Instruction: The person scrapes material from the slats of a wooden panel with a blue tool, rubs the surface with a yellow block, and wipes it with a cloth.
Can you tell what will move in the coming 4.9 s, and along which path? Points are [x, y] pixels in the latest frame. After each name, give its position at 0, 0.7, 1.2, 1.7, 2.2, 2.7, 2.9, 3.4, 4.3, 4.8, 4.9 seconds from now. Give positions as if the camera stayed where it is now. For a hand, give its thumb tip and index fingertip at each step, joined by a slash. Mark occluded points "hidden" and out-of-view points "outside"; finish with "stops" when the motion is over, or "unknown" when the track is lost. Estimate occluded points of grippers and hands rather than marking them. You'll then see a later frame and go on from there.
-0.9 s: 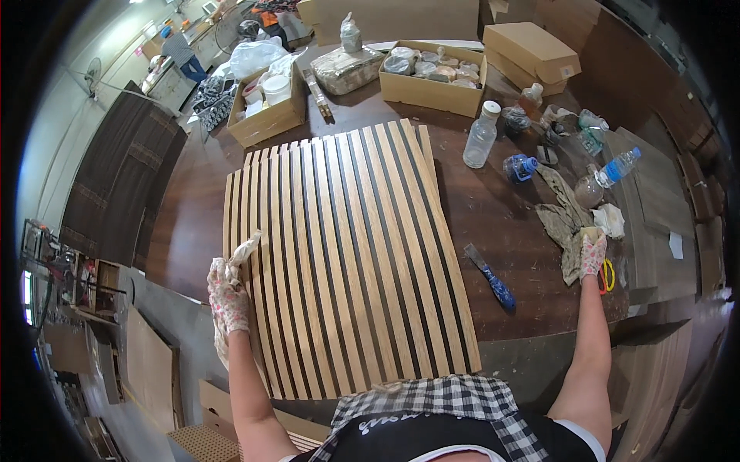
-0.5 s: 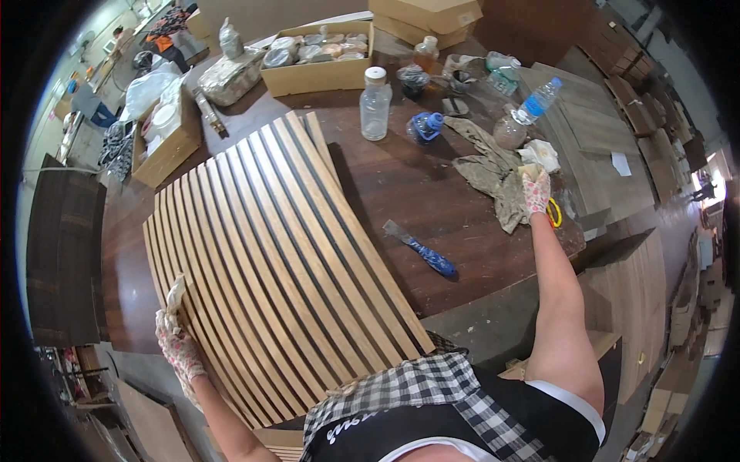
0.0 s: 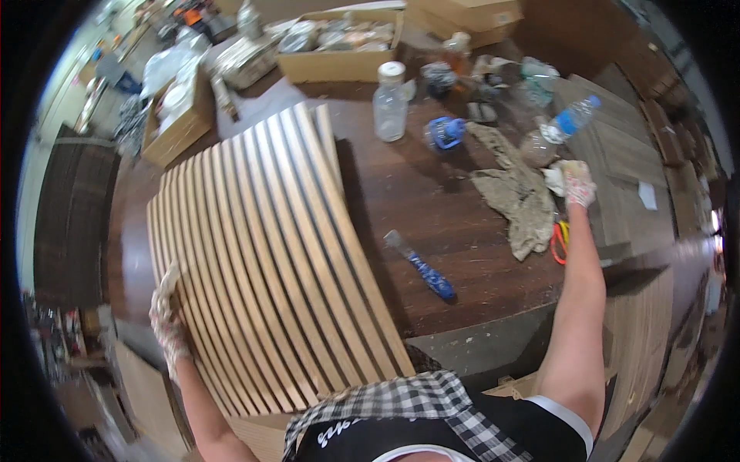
wooden slatted panel with black grooves: [260, 263] [270, 279] [266, 284] [152, 318] [114, 261] [173, 171] [169, 158] [82, 402] [176, 420] [120, 381] [95, 349]
crumpled white cloth: [165, 300] [178, 314] [179, 300] [119, 354] [118, 341] [236, 334] [233, 344] [237, 363] stops
yellow sanding block: [571, 169] [566, 198] [566, 198] [566, 198] [566, 198] [566, 198] [566, 198] hidden hidden hidden hidden
left hand: [168, 310]/[164, 292] [185, 317]/[177, 312] [177, 305]/[176, 298] [80, 346]/[79, 322] [80, 343]/[76, 324] [277, 360]/[253, 335] [267, 384]/[248, 352] unknown
right hand: [568, 172]/[584, 166] [370, 206]/[380, 200] [383, 211]/[397, 224] [470, 119]/[444, 115] [403, 77]/[400, 48] outside/[379, 2] [421, 4]/[389, 12] unknown

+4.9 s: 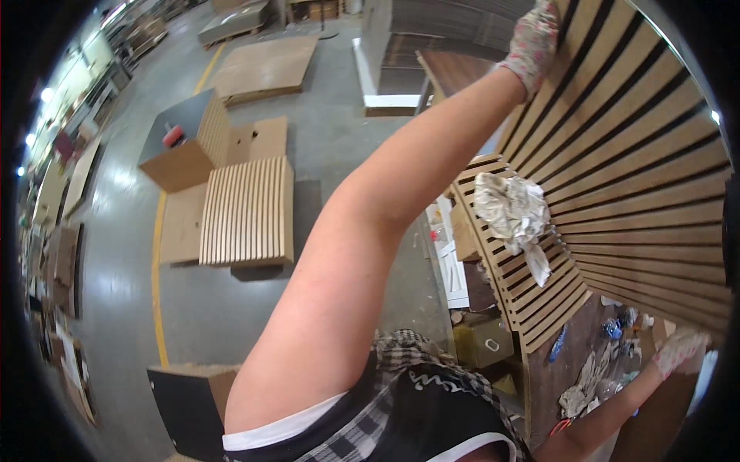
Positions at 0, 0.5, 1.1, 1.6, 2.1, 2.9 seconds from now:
wooden slatted panel with black grooves: [642, 173] [615, 154] [636, 152] [620, 147] [614, 135] [202, 177]
left hand: [549, 1]/[566, 13] [518, 78]/[522, 86] [545, 33]/[544, 44] [537, 41]/[531, 46] [515, 73]/[518, 75] [154, 287]/[165, 267]
right hand: [685, 304]/[682, 294] [644, 289]/[643, 284] [700, 244]/[710, 234] [654, 269]/[667, 262] [635, 277]/[641, 275] [380, 55]/[370, 46]

